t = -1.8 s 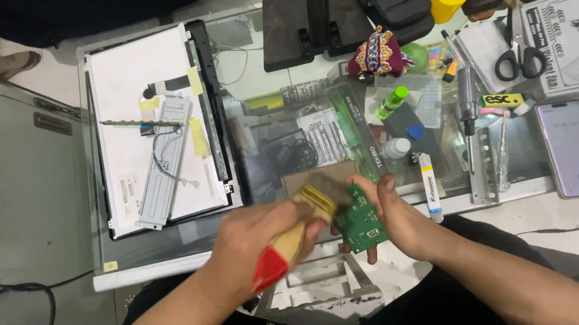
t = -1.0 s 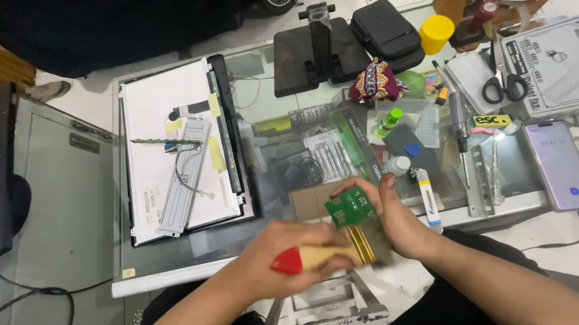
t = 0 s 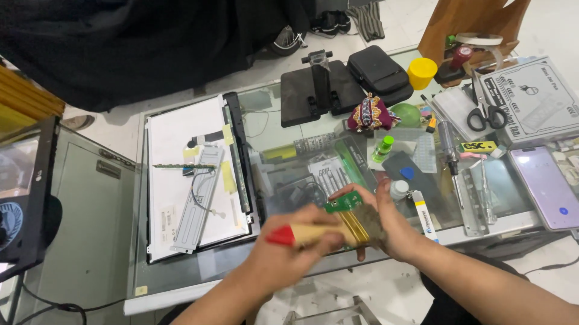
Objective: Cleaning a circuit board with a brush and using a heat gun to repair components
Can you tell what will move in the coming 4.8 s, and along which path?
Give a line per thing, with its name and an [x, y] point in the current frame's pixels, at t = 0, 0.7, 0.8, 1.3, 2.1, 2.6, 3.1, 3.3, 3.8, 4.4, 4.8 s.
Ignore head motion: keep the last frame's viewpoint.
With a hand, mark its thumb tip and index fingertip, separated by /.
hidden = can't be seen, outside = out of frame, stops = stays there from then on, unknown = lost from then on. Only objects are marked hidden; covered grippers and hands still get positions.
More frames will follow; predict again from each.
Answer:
wooden paintbrush with red tip: [327, 233] [272, 211] [275, 210] [283, 215] [289, 231] [291, 248] [265, 231] [267, 213] [306, 229] [340, 261] [328, 246]
small green circuit board: [348, 212] [415, 201] [409, 207] [407, 207] [346, 226] [351, 224] [372, 215] [375, 210] [382, 209] [362, 216] [359, 216]
left hand: [341, 240]/[341, 231] [276, 214]/[274, 204] [281, 213]/[278, 204] [289, 220]/[288, 209] [313, 216]/[317, 210] [342, 244]/[330, 253] [253, 207]/[279, 200] [268, 209]/[269, 181] [311, 244]/[321, 220] [345, 266]/[353, 259] [334, 238]/[344, 239]
right hand: [386, 182]/[334, 203] [495, 165]/[401, 168] [485, 171]/[392, 174] [476, 168]/[391, 176] [357, 210]/[338, 197] [379, 187]/[327, 204] [407, 174]/[346, 194] [413, 171]/[349, 188] [416, 169]/[356, 184] [397, 182]/[341, 201] [404, 191]/[340, 207]

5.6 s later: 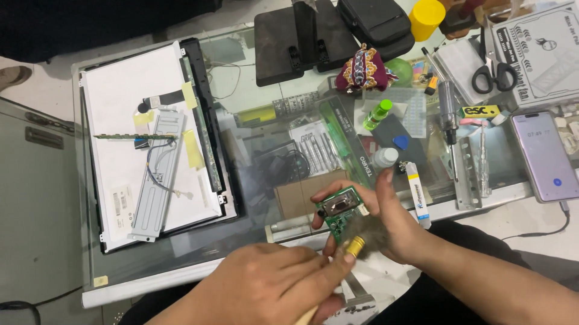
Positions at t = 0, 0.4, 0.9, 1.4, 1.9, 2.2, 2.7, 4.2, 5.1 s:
wooden paintbrush with red tip: [337, 272] [325, 257] [329, 273] [255, 228] [259, 252] [253, 232] [281, 283] [332, 257] hidden
small green circuit board: [345, 215] [357, 212] [373, 206] [369, 216] [354, 222] [352, 228] [352, 226] [345, 202] [348, 183]
left hand: [343, 295]/[348, 260] [315, 284]/[343, 253] [336, 302]/[342, 273] [267, 226]/[280, 201] [268, 249]/[269, 240] [270, 233]/[265, 219] [299, 306]/[297, 276] [344, 276]/[343, 269] unknown
right hand: [389, 168]/[319, 202] [412, 170]/[328, 196] [442, 170]/[342, 186] [451, 246]/[337, 187] [337, 250]/[326, 185] [325, 257]/[330, 204] [359, 236]/[319, 199] [370, 163]/[317, 192] [380, 160]/[319, 176]

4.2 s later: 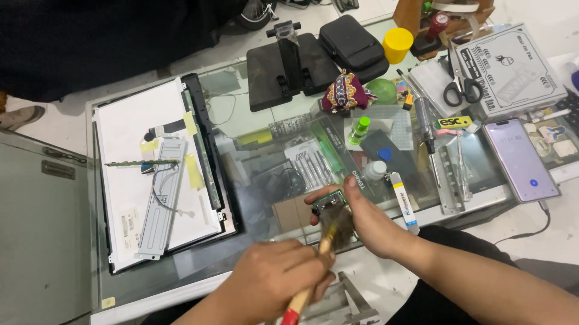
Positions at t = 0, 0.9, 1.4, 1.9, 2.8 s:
wooden paintbrush with red tip: [318, 259] hidden hidden [281, 230] [287, 218]
small green circuit board: [332, 211] [296, 189] [285, 186] [317, 181] [368, 182]
right hand: [350, 175]/[308, 204] [355, 171]/[306, 189] [358, 164]/[309, 174] [373, 155]/[317, 179] [427, 146]/[335, 155]

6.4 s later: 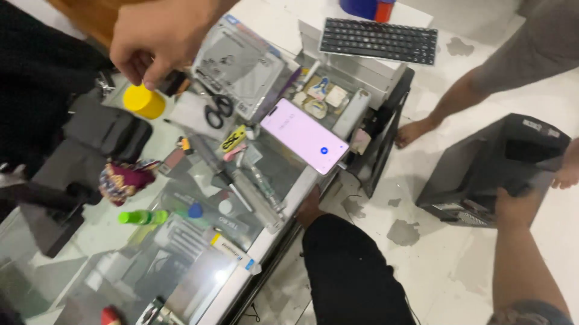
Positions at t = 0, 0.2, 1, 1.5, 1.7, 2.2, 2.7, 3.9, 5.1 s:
wooden paintbrush with red tip: [112, 320] [112, 320] [112, 320] [112, 320] [112, 320] [184, 310] [113, 310] outside outside
small green circuit board: [161, 317] [161, 317] [161, 317] [161, 317] [161, 317] [158, 324] [154, 305] [105, 291] [135, 295]
black handheld air blower (heat gun): [519, 181] [501, 177] [129, 280] [119, 235] [99, 252] [104, 252] stops
right hand: [501, 187]/[531, 182] [487, 178]/[507, 171] outside [113, 279]/[67, 280] [88, 301]/[34, 302] [136, 324]/[118, 310] [135, 324]/[124, 298] [83, 316]/[74, 299] outside/[111, 297]

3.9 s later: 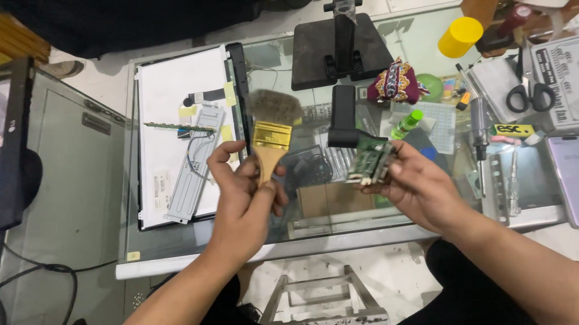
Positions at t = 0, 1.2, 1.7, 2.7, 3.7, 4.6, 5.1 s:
wooden paintbrush with red tip: [269, 158] [316, 225] [320, 214] [304, 161] [304, 155] stops
small green circuit board: [371, 161] [363, 179] [365, 199] [368, 241] [391, 178] [386, 187] [378, 170]
black handheld air blower (heat gun): [344, 126] [344, 126] [344, 126] [344, 126] [276, 125] [260, 212] [255, 216]
left hand: [269, 186]/[254, 153] [325, 226]/[326, 216] [332, 219]/[332, 205] [302, 177]/[313, 150] [294, 152]/[289, 135] [278, 234]/[278, 209] [270, 235]/[278, 218]
right hand: [390, 170]/[376, 150] [372, 195]/[367, 168] [366, 213]/[349, 189] [386, 246]/[375, 233] [401, 187]/[393, 160] [380, 207]/[374, 184] [372, 186]/[365, 163]

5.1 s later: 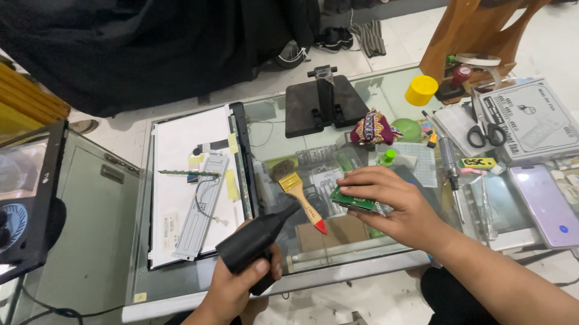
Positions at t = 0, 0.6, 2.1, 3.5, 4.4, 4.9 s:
small green circuit board: [356, 200] [347, 203] [341, 220] [339, 232] [341, 229] [347, 228]
black handheld air blower (heat gun): [253, 244] [256, 213] [310, 283] [311, 290] stops
left hand: [266, 257]/[273, 244] [271, 233]/[258, 210] [291, 307]/[310, 277] [312, 309]/[305, 286] [313, 306]/[308, 280] [309, 308]/[305, 281]
right hand: [350, 212]/[341, 193] [347, 218]/[335, 198] [339, 239]/[325, 215] [342, 249]/[323, 231] [343, 244]/[325, 226] [348, 244]/[331, 229]

